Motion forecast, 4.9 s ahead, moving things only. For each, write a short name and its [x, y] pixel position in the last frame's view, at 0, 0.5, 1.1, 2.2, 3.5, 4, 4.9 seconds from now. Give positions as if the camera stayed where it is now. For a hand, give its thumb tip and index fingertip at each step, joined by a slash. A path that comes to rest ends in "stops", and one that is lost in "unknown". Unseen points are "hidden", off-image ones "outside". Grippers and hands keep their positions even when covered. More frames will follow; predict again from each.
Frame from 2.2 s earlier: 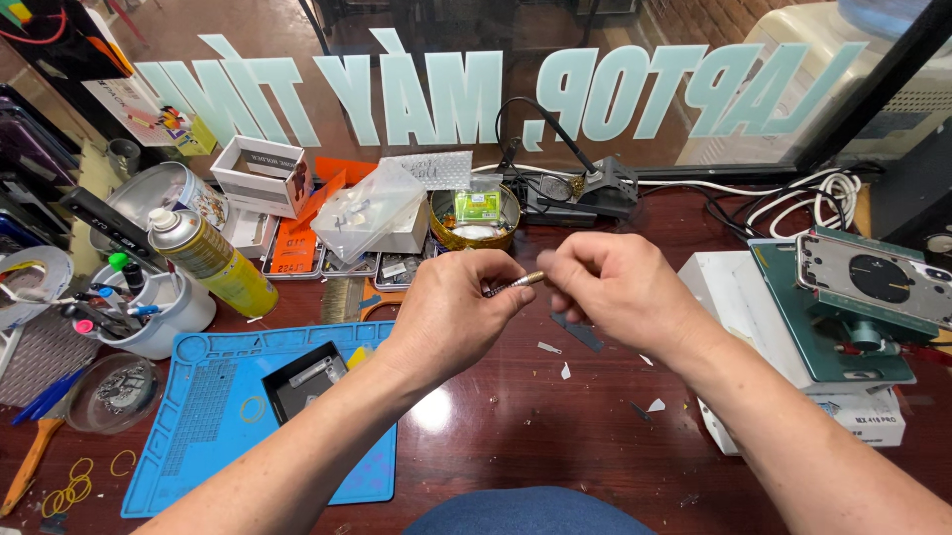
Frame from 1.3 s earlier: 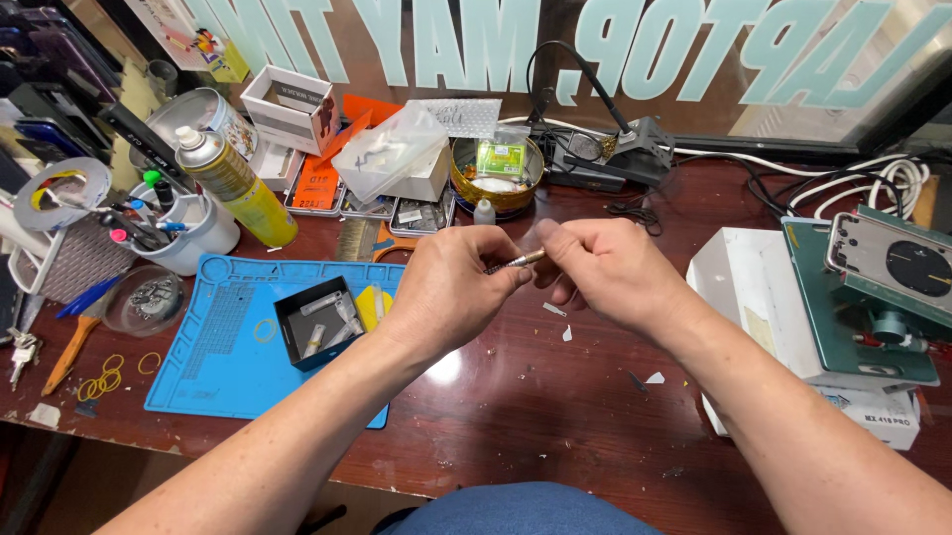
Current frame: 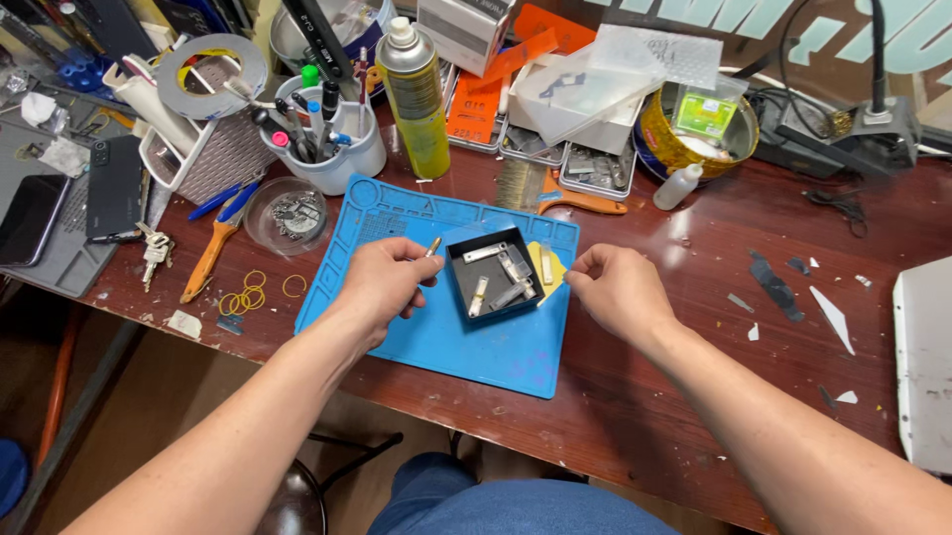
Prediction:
metal craft knife handle with brass tip: [418, 266] [422, 257] [430, 262] [454, 267] [609, 194] [572, 196] [537, 216]
small clear plastic blade case: [483, 253] [483, 253] [483, 253] [489, 260] [663, 189] [660, 185] [617, 212]
left hand: [439, 263]/[435, 271] [448, 259]/[448, 267] [457, 262]/[456, 270] [475, 268]/[480, 263] [676, 164]/[678, 176] [635, 177]/[621, 158] [597, 206]/[594, 201]
right hand: [568, 274]/[579, 276] [524, 286]/[533, 263] [504, 272]/[500, 234] [507, 271]/[502, 254] [714, 157]/[717, 151] [659, 209]/[675, 175] [636, 236]/[636, 191]

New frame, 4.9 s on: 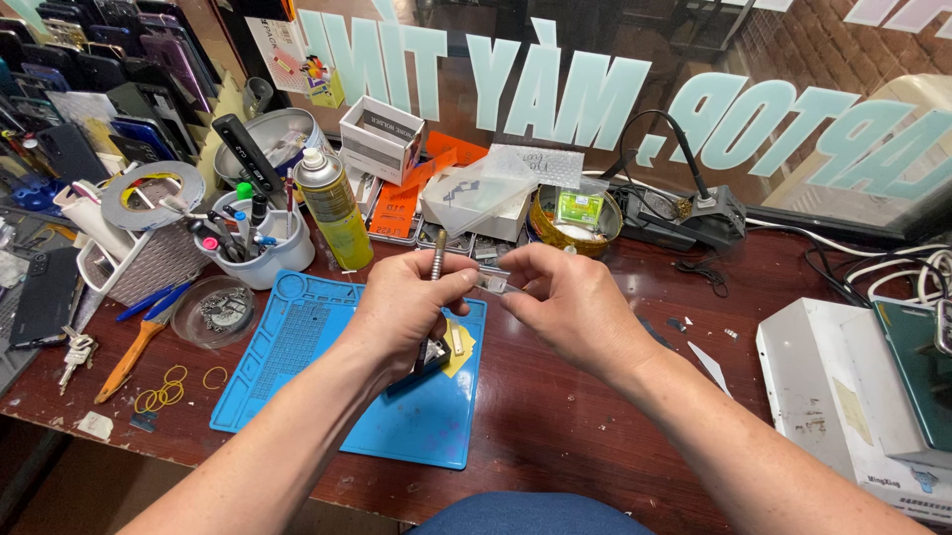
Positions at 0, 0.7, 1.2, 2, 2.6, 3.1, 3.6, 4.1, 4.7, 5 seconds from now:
metal craft knife handle with brass tip: [431, 290] [419, 292] [392, 272] [414, 269] [408, 269] [414, 270] [389, 278] [314, 289] [321, 306] [396, 266]
small flat steel blade: hidden hidden hidden hidden hidden hidden hidden [372, 269] [368, 286] [436, 226]
small clear plastic blade case: [492, 281] [489, 289] [457, 296] [473, 294] [477, 295] [471, 301] [471, 295] [428, 289] [309, 325] [309, 325]
left hand: [477, 278]/[477, 274] [468, 272]/[470, 266] [443, 265]/[436, 246] [464, 276]/[456, 266] [454, 279]/[448, 268] [460, 276]/[458, 265] [435, 276]/[441, 264] [358, 260]/[360, 245] [361, 278]/[364, 267] [397, 247]/[416, 254]
right hand: [505, 298]/[504, 264] [493, 311]/[487, 295] [466, 315]/[460, 306] [474, 316]/[467, 308] [477, 316]/[470, 306] [475, 321]/[467, 310] [471, 289]/[457, 271] [457, 275]/[446, 287] [382, 288]/[391, 288] [455, 234]/[452, 227]

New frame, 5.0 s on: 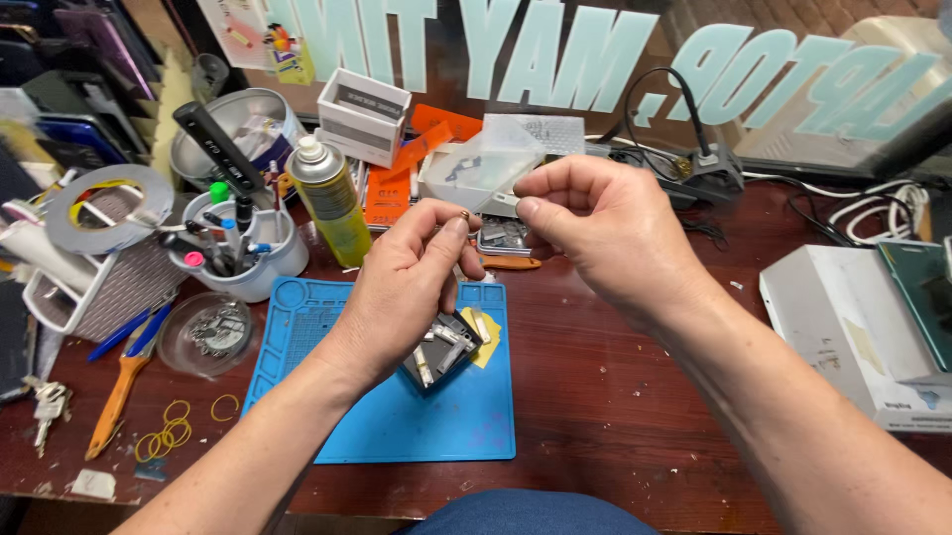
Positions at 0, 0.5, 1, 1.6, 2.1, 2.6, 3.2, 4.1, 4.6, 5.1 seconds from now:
metal craft knife handle with brass tip: [460, 250] [533, 235] [586, 206] [605, 204] [621, 241] [627, 247] [645, 223] [646, 203] [629, 222] [634, 235]
small flat steel blade: [504, 201] [556, 212] [620, 194] [652, 195] [654, 224] [662, 234] [680, 190] [675, 187] [659, 211] [661, 222]
left hand: [462, 228]/[478, 234] [537, 234]/[548, 231] [585, 214]/[593, 212] [610, 214]/[615, 208] [623, 248]/[625, 234] [638, 253]/[642, 233] [649, 208]/[653, 204] [648, 211]/[650, 195] [638, 224]/[642, 214] [646, 236]/[642, 231]
right hand: [529, 208]/[521, 200] [575, 211]/[568, 211] [638, 193]/[624, 195] [677, 197]/[658, 197] [679, 222]/[656, 207] [686, 231]/[671, 222] [715, 186]/[696, 185] [717, 185]/[698, 186] [696, 208]/[689, 204] [689, 212]/[669, 217]

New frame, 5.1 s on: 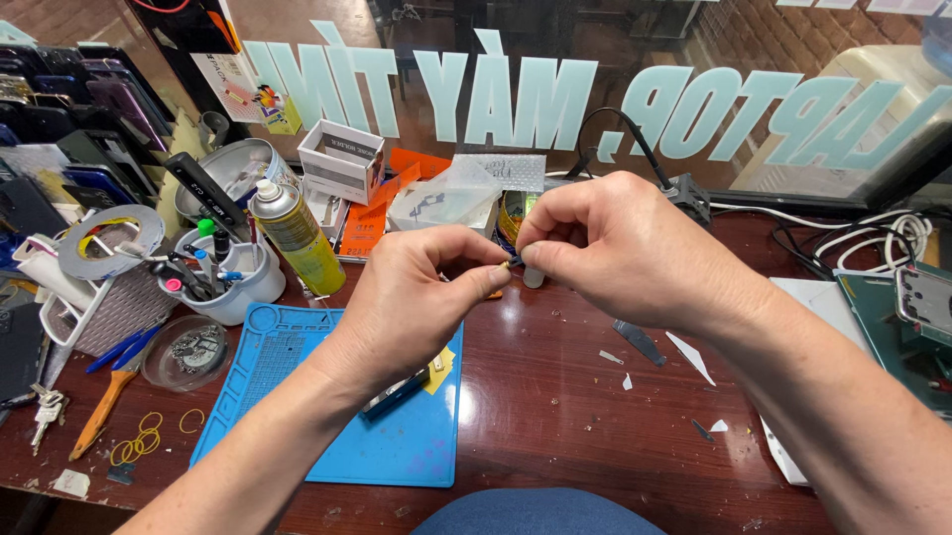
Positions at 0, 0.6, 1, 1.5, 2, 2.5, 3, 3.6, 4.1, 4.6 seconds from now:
metal craft knife handle with brass tip: [497, 273] [485, 281] [498, 284] [485, 336] [586, 371] [810, 447] outside outside outside outside
small flat steel blade: [516, 262] [528, 241] [529, 253] [549, 239] [659, 301] [890, 358] outside outside outside outside
phone with back glass removed: [931, 302] [931, 302] [931, 302] [931, 302] [931, 302] [931, 302] [931, 302] outside outside outside
green rotating phone clamp fixture: [910, 336] [910, 336] [910, 336] [910, 336] [910, 336] [910, 336] [910, 336] outside outside outside
left hand: [504, 274]/[508, 270] [503, 272]/[514, 262] [514, 278]/[522, 277] [510, 291]/[526, 311] [604, 365]/[593, 365] [831, 441]/[810, 435] outside outside outside outside
right hand: [532, 252]/[523, 257] [551, 235]/[536, 196] [545, 251]/[533, 211] [535, 259]/[516, 269] [625, 327]/[612, 327] [874, 385]/[832, 378] outside outside outside outside

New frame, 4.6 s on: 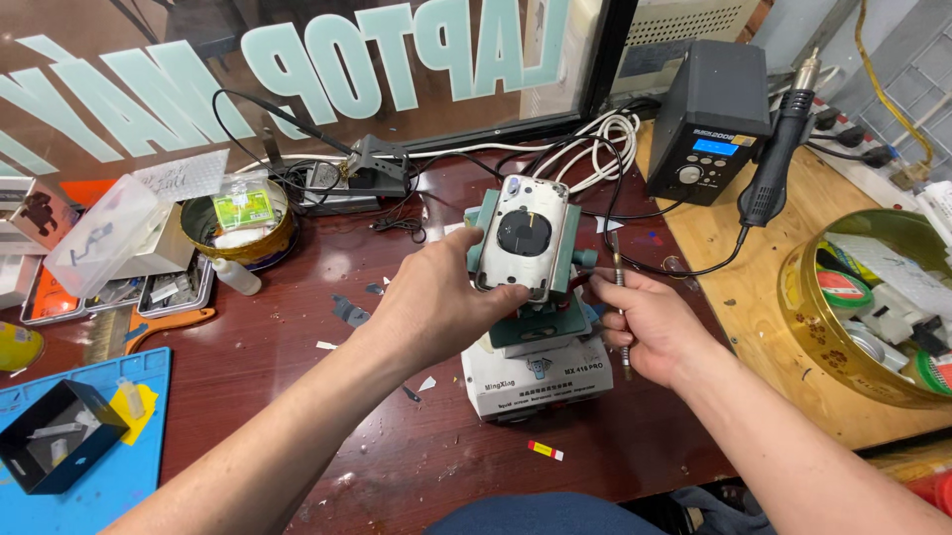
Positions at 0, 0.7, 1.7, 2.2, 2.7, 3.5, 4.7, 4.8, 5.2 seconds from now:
metal craft knife handle with brass tip: [622, 315] [624, 319] [643, 327] [408, 304] [90, 332] [36, 313] [366, 269] [381, 267] [415, 250]
small flat steel blade: [614, 241] [620, 241] [623, 260] [427, 225] [115, 267] hidden [386, 187] [397, 180] [435, 177]
wide paintbrush with orange handle: [134, 327] [134, 327] [134, 327] [134, 327] [134, 327] [50, 311] [583, 128] [581, 130] [562, 159]
left hand: [519, 295]/[476, 236] [519, 306]/[491, 222] [521, 305]/[491, 244] [424, 333]/[440, 307] [131, 337]/[108, 334] [53, 324]/[39, 322] [382, 255]/[395, 270] [397, 251]/[411, 263] [432, 230]/[446, 245]
right hand: [597, 280]/[590, 278] [589, 287]/[586, 286] [594, 301]/[622, 316] [384, 278]/[379, 275] [296, 341]/[303, 331] [207, 315]/[223, 313] [577, 77]/[594, 86] [596, 71]/[597, 84] [606, 89]/[615, 96]

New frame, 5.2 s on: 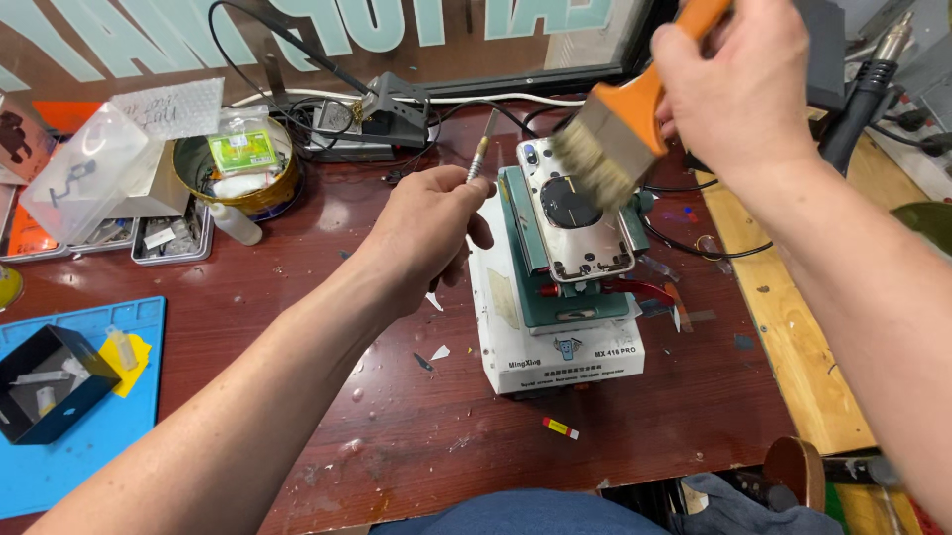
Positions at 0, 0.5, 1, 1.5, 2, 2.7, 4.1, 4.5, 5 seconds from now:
metal craft knife handle with brass tip: [463, 205] [470, 201] [478, 211] [474, 229] [471, 241] [463, 226] [472, 220] [494, 224] [616, 236]
small flat steel blade: [492, 122] [504, 131] [521, 125] [516, 153] [511, 163] [498, 145] [500, 146] [541, 148] [606, 98]
wide paintbrush with orange handle: [631, 113] [649, 85] [743, 131] [611, 229] [701, 94] [640, 71] [724, 166] [802, 247] [697, 373]
left hand: [485, 183]/[496, 202] [491, 189]/[502, 209] [497, 196]/[506, 216] [501, 213]/[507, 226] [497, 227]/[498, 245] [485, 209]/[489, 224] [493, 205]/[498, 226] [515, 212]/[516, 224] [621, 193]/[620, 212]
right hand: [708, 28]/[715, 38] outside/[718, 26] [785, 36]/[773, 68] [693, 131]/[717, 114] [721, 21]/[713, 46] outside/[689, 14] [768, 102]/[782, 97] [863, 180]/[862, 183] [770, 307]/[798, 297]

